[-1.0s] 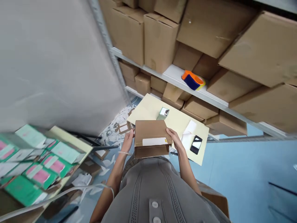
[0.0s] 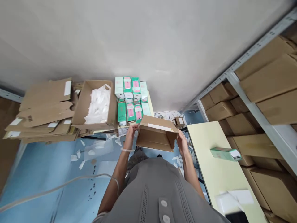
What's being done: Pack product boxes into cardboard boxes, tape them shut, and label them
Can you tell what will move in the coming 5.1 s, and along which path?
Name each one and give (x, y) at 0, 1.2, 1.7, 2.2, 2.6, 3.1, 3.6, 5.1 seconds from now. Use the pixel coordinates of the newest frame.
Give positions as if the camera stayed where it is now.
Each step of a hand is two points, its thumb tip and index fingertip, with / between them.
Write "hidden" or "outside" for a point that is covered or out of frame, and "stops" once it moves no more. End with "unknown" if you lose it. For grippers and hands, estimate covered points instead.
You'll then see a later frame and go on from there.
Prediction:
small brown cardboard box: (157, 134) hidden (139, 115) (137, 115) (135, 115) (133, 114) (130, 114) (140, 114)
bunch of white paper strips: hidden hidden (96, 95) (71, 89) (91, 87) (134, 106) (130, 114) (140, 116)
left hand: (131, 126)/(137, 126) (115, 101)/(108, 100) (104, 97)/(101, 98) (79, 89)/(76, 90) (97, 88)/(98, 86) (131, 107)/(135, 109) (126, 117)/(132, 112) (112, 101)/(113, 102)

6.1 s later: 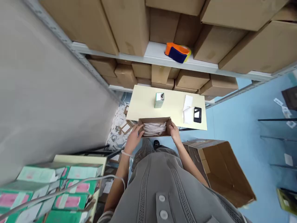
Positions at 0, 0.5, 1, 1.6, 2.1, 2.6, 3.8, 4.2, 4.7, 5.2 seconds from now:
small brown cardboard box: (155, 127) (171, 117) (171, 114) (166, 105) (164, 101) (163, 105) stops
green product box: (159, 100) (159, 100) (157, 98) (151, 89) (171, 103) (165, 104) (164, 104) (163, 105) (162, 104) (162, 101)
bunch of white paper strips: (155, 128) (168, 117) (168, 114) (165, 105) hidden hidden hidden hidden hidden hidden
left hand: (143, 131)/(143, 125) (155, 109)/(156, 107) (159, 103)/(156, 96) (154, 97)/(148, 85) (166, 108)/(170, 98) (166, 109)/(168, 103) (164, 110)/(166, 104) (164, 110)/(167, 105) (167, 110)/(168, 104) (149, 116)/(149, 107)
right hand: (169, 125)/(169, 120) (184, 118)/(185, 117) (184, 114)/(184, 113) (178, 99)/(180, 97) (180, 105)/(177, 104) (179, 108)/(177, 106) (174, 109)/(173, 110) (171, 109)/(171, 109) (174, 110)/(172, 109) (175, 114)/(176, 104)

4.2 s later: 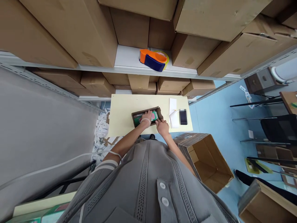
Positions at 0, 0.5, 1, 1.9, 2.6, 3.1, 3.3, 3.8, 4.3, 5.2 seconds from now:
orange and blue tape dispenser: (154, 60) (154, 60) (154, 60) (154, 60) (154, 60) (154, 60) (154, 60) (155, 65) (156, 114) (151, 116)
left hand: (150, 121)/(152, 114) (152, 121)/(152, 114) (134, 133)/(133, 123) (135, 121)/(130, 113) (133, 119)/(136, 116) (144, 123)/(150, 117) (143, 122)/(150, 115) (143, 122)/(150, 115) (145, 123)/(150, 116) (142, 110)/(143, 110)
right hand: (156, 121)/(157, 120) (160, 123)/(158, 121) (161, 126)/(161, 115) (159, 116)/(160, 107) (157, 120)/(157, 113) (159, 111)/(159, 106) (161, 77)/(160, 69) (160, 67)/(159, 69) (164, 106)/(164, 114) (158, 108)/(158, 117)

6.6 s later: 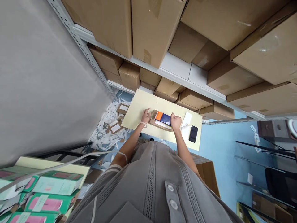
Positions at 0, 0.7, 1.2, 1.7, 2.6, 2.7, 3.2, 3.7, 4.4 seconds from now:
orange and blue tape dispenser: (164, 118) (165, 119) (186, 128) (182, 127) (182, 127) (182, 126) (186, 129) (190, 133) (192, 76)
left hand: (153, 112)/(153, 110) (152, 125)/(158, 111) stops
right hand: (173, 113)/(170, 121) (172, 113)/(171, 119) (193, 123)/(193, 128) (188, 121)/(187, 125) stops

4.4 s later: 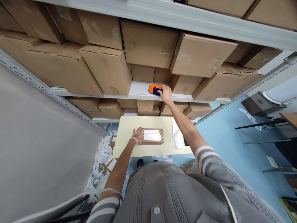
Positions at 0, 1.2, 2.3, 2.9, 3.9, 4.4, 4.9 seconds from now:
left hand: (141, 145)/(145, 129) (141, 130)/(141, 132) (136, 130)/(142, 132) (141, 136)/(142, 140) (134, 131)/(142, 132) (144, 132)/(139, 133) (144, 134)/(142, 134)
right hand: (158, 90)/(160, 88) (161, 128)/(161, 128) (163, 127)/(161, 126) (165, 135)/(163, 138) (170, 132)/(163, 133) (160, 131)/(162, 134) (160, 133)/(161, 134)

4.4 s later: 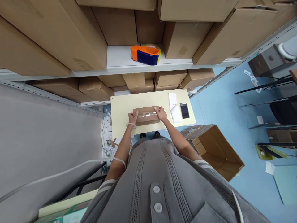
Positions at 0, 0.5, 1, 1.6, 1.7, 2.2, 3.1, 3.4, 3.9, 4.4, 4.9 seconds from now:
white shipping label: (175, 113) (175, 113) (175, 113) (174, 113) (176, 113) (179, 115) (156, 115) (162, 104) (157, 107) (152, 112) (151, 111)
white label backing sheet: hidden hidden hidden hidden hidden hidden (151, 116) (123, 117) (81, 138) hidden hidden
left hand: (138, 111)/(134, 113) (138, 113)/(136, 113) (137, 113)/(137, 115) (135, 111)/(131, 111) (143, 110)/(140, 107) (178, 115)/(177, 118) (149, 110)/(147, 112) (114, 116)/(115, 116) (77, 143)/(76, 145) (140, 113)/(135, 106) (143, 106)/(142, 108)
right hand: (155, 108)/(158, 110) (155, 110)/(157, 111) (157, 109)/(157, 110) (176, 110)/(177, 113) (178, 110)/(180, 113) (183, 117)/(181, 118) (161, 108)/(161, 111) (164, 99)/(164, 102) (160, 102)/(160, 104) (155, 108)/(155, 110) (159, 110)/(159, 111)

